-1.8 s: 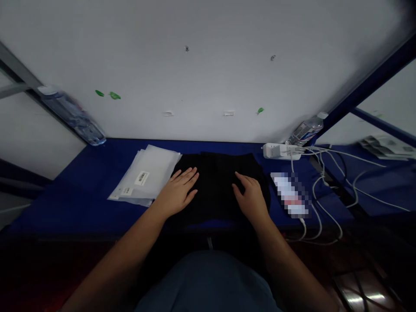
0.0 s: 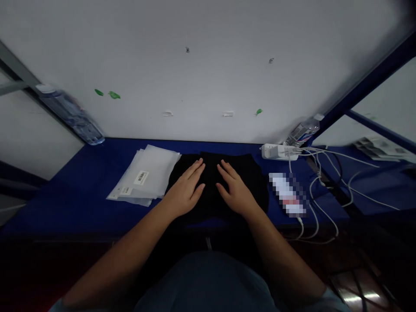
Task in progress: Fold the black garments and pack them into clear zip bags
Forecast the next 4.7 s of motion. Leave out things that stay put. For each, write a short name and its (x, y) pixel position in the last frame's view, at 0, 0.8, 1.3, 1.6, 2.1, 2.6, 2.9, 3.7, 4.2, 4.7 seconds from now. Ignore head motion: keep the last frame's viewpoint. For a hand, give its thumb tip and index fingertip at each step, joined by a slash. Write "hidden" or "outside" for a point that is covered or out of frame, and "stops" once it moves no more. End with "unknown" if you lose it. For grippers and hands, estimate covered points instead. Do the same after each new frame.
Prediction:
black garment: (209, 184) (212, 183) (213, 182) (212, 182) (212, 182) (212, 183) (212, 183) (213, 185) (217, 184) (221, 182)
clear zip bag with barcode label: (151, 172) (151, 172) (151, 172) (151, 172) (150, 171) (151, 172) (152, 171) (177, 170) (184, 170) (182, 170)
left hand: (203, 184)/(207, 162) (209, 189)/(212, 170) (177, 176)/(179, 162) (165, 182)/(165, 171) (161, 179)/(164, 175) (160, 175)/(161, 174) (159, 176)/(160, 177) (178, 174)/(182, 171) (191, 180)/(192, 181) (191, 180)/(191, 182)
right hand: (218, 183)/(215, 164) (218, 188)/(212, 170) (213, 199)/(206, 180) (213, 198)/(206, 179) (213, 192)/(208, 176) (219, 198)/(207, 181) (226, 197)/(207, 180) (223, 192)/(207, 179) (235, 193)/(224, 175) (231, 184)/(227, 169)

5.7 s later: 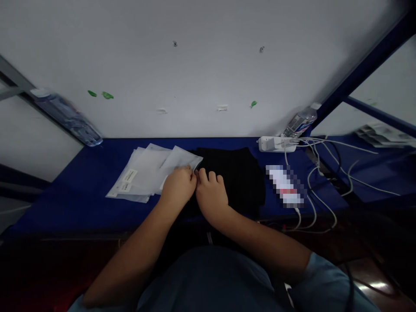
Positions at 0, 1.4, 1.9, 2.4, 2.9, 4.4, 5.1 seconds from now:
black garment: (208, 179) (209, 179) (208, 176) (202, 177) (198, 176) (193, 171) (193, 167)
clear zip bag with barcode label: (176, 169) (181, 163) (181, 166) (180, 167) (183, 170) (187, 170) (189, 166)
left hand: (192, 172)/(194, 177) (198, 165)/(202, 160) (190, 180)/(187, 165) (190, 178)/(187, 165) (193, 176)/(192, 164) (200, 177)/(195, 163) (206, 165)/(205, 154)
right hand: (199, 185)/(194, 175) (205, 169)/(199, 169) (220, 171)/(226, 164) (209, 186)/(208, 174) (203, 187)/(202, 174) unknown

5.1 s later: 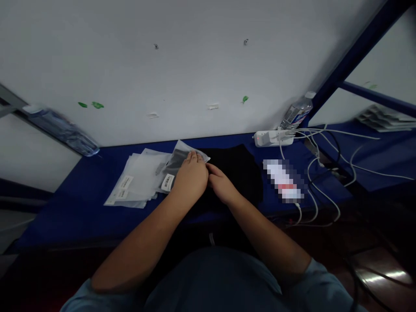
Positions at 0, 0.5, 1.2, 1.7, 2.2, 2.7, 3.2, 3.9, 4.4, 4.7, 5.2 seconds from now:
black garment: (186, 169) (185, 176) (185, 176) (185, 175) (184, 175) (185, 175) (185, 176) (187, 182) (185, 183) (183, 185) (183, 180)
clear zip bag with barcode label: (182, 168) (183, 178) (183, 176) (182, 176) (181, 176) (181, 173) (181, 176) (184, 181) (183, 181) (181, 182) (181, 177)
left hand: (200, 166)/(198, 155) (201, 167)/(198, 158) (193, 189)/(194, 170) (181, 199)/(191, 179) (185, 199)/(193, 177) (186, 192)/(196, 176) (190, 203)/(200, 189) (204, 176)/(204, 157) (208, 171)/(205, 160) (206, 154)/(205, 159) (201, 149)/(197, 157)
right hand: (206, 180)/(196, 165) (204, 180)/(196, 171) (205, 193)/(198, 190) (205, 192)/(197, 188) (206, 193)/(195, 187) (201, 200)/(186, 191) (206, 196)/(194, 191) (205, 162)/(206, 158) (206, 162)/(204, 165) stops

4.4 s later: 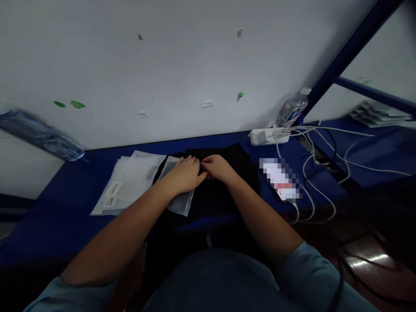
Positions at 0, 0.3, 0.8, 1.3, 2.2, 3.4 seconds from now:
black garment: (179, 186) (177, 189) (176, 184) (181, 184) (183, 186) (185, 178)
clear zip bag with barcode label: (176, 185) (175, 187) (174, 181) (179, 180) (181, 181) (183, 177)
left hand: (203, 174)/(199, 162) (200, 156)/(199, 161) (194, 151)/(191, 159) (198, 151)/(197, 158) (199, 153)/(201, 158) (197, 176)/(193, 154)
right hand: (200, 164)/(199, 167) (198, 162)/(199, 165) (196, 165)/(200, 167) (195, 166)/(194, 169) (198, 155)/(204, 162) (198, 160)/(199, 165)

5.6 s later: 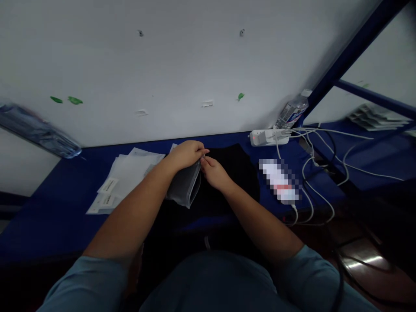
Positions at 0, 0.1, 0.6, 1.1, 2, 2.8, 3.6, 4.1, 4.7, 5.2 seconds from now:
black garment: (185, 182) (185, 181) (186, 180) (184, 178) (185, 168) (186, 169) (187, 167) (190, 161) (191, 174) hidden
clear zip bag with barcode label: (183, 178) (184, 177) (185, 177) (183, 175) (184, 168) (185, 169) (186, 167) (187, 159) (191, 170) (197, 170)
left hand: (207, 151)/(202, 159) (207, 151)/(201, 159) (206, 147)/(202, 155) (205, 143)/(200, 151) (197, 182)/(202, 168) (196, 177)/(200, 169) (200, 179)/(198, 167) (182, 163)/(188, 158) (185, 169)/(192, 167) (193, 171)/(195, 170)
right hand: (199, 157)/(201, 168) (199, 158)/(202, 168) (194, 160)/(199, 172) (190, 165)/(194, 177) (198, 163)/(200, 173) (197, 163)/(197, 174) (197, 162)/(203, 172) (203, 161)/(200, 157) (200, 169)/(198, 167) (204, 165)/(202, 169)

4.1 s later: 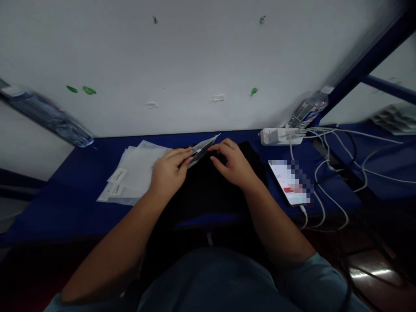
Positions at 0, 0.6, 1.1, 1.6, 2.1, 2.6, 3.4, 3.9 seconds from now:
black garment: (198, 156) (199, 169) hidden hidden hidden hidden hidden hidden
clear zip bag with barcode label: (196, 153) (199, 165) (205, 165) (203, 167) stops
left hand: (190, 157)/(196, 153) (193, 164)/(200, 162) (201, 166)/(202, 166) (196, 164)/(196, 171) (199, 171)/(198, 176) (200, 171)/(203, 172) stops
right hand: (212, 157)/(208, 153) (208, 165)/(206, 162) (212, 161)/(210, 165) (211, 165)/(209, 169) (209, 172)/(208, 175) (212, 171)/(208, 176) (213, 173)/(206, 174) (211, 176)/(203, 178)

